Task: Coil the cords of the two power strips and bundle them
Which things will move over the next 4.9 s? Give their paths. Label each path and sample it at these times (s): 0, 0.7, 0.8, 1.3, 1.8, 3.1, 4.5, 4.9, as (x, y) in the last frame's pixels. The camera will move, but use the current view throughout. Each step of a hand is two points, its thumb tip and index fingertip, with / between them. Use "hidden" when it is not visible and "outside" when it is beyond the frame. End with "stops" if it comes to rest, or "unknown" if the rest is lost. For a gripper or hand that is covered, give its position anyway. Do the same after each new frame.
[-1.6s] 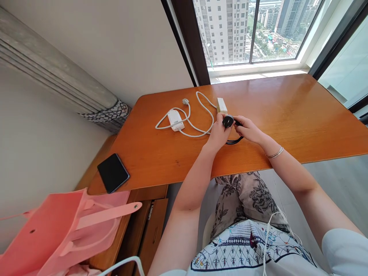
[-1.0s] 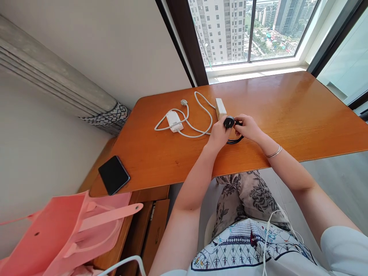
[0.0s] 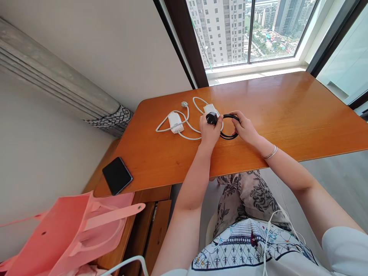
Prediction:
cream power strip with black cord: (212, 113) (214, 120) (216, 120) (240, 107) (239, 110) (240, 113) (242, 112) (239, 103)
left hand: (222, 114)/(216, 120) (213, 109)/(216, 122) (210, 109)/(215, 124) (206, 108)/(215, 117) (213, 109)/(218, 122) (232, 124)/(227, 117) (238, 129)/(241, 121) (232, 116)/(226, 113)
right hand: (229, 119)/(228, 116) (233, 111)/(230, 123) (228, 115)/(225, 128) (231, 117)/(234, 110) (228, 119)/(235, 112) (234, 116)/(237, 113) (239, 106)/(236, 112) (238, 105)/(233, 113)

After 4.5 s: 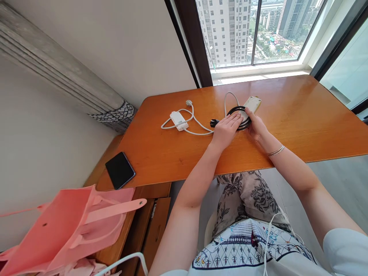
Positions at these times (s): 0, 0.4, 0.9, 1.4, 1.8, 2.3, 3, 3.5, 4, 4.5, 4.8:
cream power strip with black cord: (246, 112) (244, 104) (250, 110) (247, 114) (247, 114) (250, 113) (252, 113) (249, 112) (245, 112) stops
left hand: (241, 129)/(245, 121) (236, 116)/(230, 112) (240, 116)/(238, 114) (221, 112)/(228, 116) (224, 109)/(231, 119) (246, 127)/(236, 121) (227, 116)/(233, 114) (245, 126)/(235, 120) (240, 120)/(235, 118) (238, 118)/(233, 116) (237, 116)/(231, 115)
right hand: (244, 107)/(240, 112) (243, 105)/(237, 113) (248, 101)/(242, 108) (245, 104)/(241, 111) (247, 104)/(240, 113) (247, 105)/(243, 112) (255, 106)/(246, 110) (253, 104)/(244, 109) (250, 102)/(244, 114) unknown

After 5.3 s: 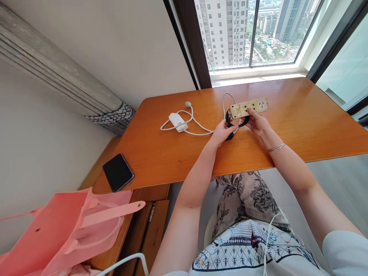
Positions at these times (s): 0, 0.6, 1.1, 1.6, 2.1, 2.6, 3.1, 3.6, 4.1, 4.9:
left hand: (239, 126)/(234, 121) (221, 121)/(221, 115) (216, 121)/(214, 113) (225, 115)/(220, 113) (230, 114)/(229, 117) (227, 110)/(230, 114) (221, 107)/(229, 113) (221, 109)/(222, 112) (227, 113)/(224, 114) (227, 114)/(232, 117)

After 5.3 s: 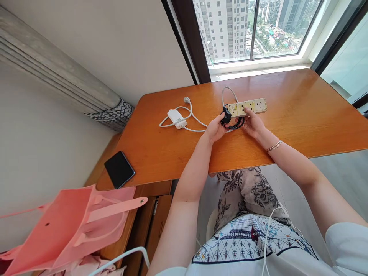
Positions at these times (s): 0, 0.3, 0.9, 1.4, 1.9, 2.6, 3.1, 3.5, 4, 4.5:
left hand: (226, 111)/(229, 113) (228, 111)/(231, 116) (228, 113)/(231, 115) (233, 121)/(230, 119) (232, 121)/(232, 117) (226, 120)/(233, 113) (234, 121)/(233, 117) (232, 125)/(233, 117) (234, 116)/(233, 117) (235, 119)/(232, 118)
right hand: (243, 107)/(242, 107) (245, 102)/(243, 105) (247, 102)/(244, 104) (247, 101)/(242, 105) (247, 100)/(242, 104) (249, 98)/(245, 101) (248, 98)/(243, 104) (248, 99)/(245, 103) (247, 99)/(245, 103) (245, 101)/(245, 102)

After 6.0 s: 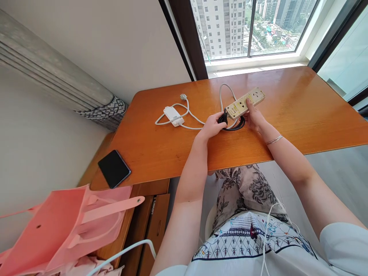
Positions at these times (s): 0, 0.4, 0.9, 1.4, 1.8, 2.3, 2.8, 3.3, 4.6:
cream power strip with black cord: (245, 103) (256, 98) (252, 101) (254, 101) (249, 104) (251, 103) (286, 88) (294, 83) (293, 85)
left hand: (227, 126)/(229, 121) (223, 109)/(215, 104) (225, 105)/(225, 106) (219, 103)/(223, 111) (213, 101)/(220, 113) (223, 108)/(226, 117) (231, 118)/(232, 117) (232, 122)/(233, 121) (233, 124)/(235, 123)
right hand: (245, 95)/(239, 102) (251, 93)/(244, 98) (248, 97)/(238, 102) (244, 101)/(240, 104) (239, 106)/(236, 107) (244, 103)/(241, 106) (279, 88)/(276, 89) (288, 79)/(286, 82) (270, 97)/(270, 95)

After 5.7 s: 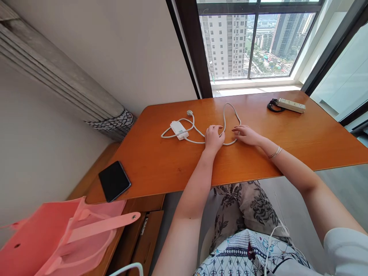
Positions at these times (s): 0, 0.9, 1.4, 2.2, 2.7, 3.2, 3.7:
white power strip with white cord: (179, 130) (181, 132) (192, 132) (193, 130) (205, 131) (207, 134) (203, 134)
left hand: (222, 133)/(223, 128) (219, 129)/(222, 126) (230, 131)/(233, 127) (199, 120)/(202, 121) (225, 131)/(227, 130) (186, 115)/(190, 115) (222, 124)/(221, 117)
right hand: (235, 136)/(231, 132) (248, 124)/(251, 130) (238, 137)/(234, 123) (229, 143)/(226, 138) (249, 117)/(246, 123) (241, 129)/(243, 131) (252, 121)/(249, 115)

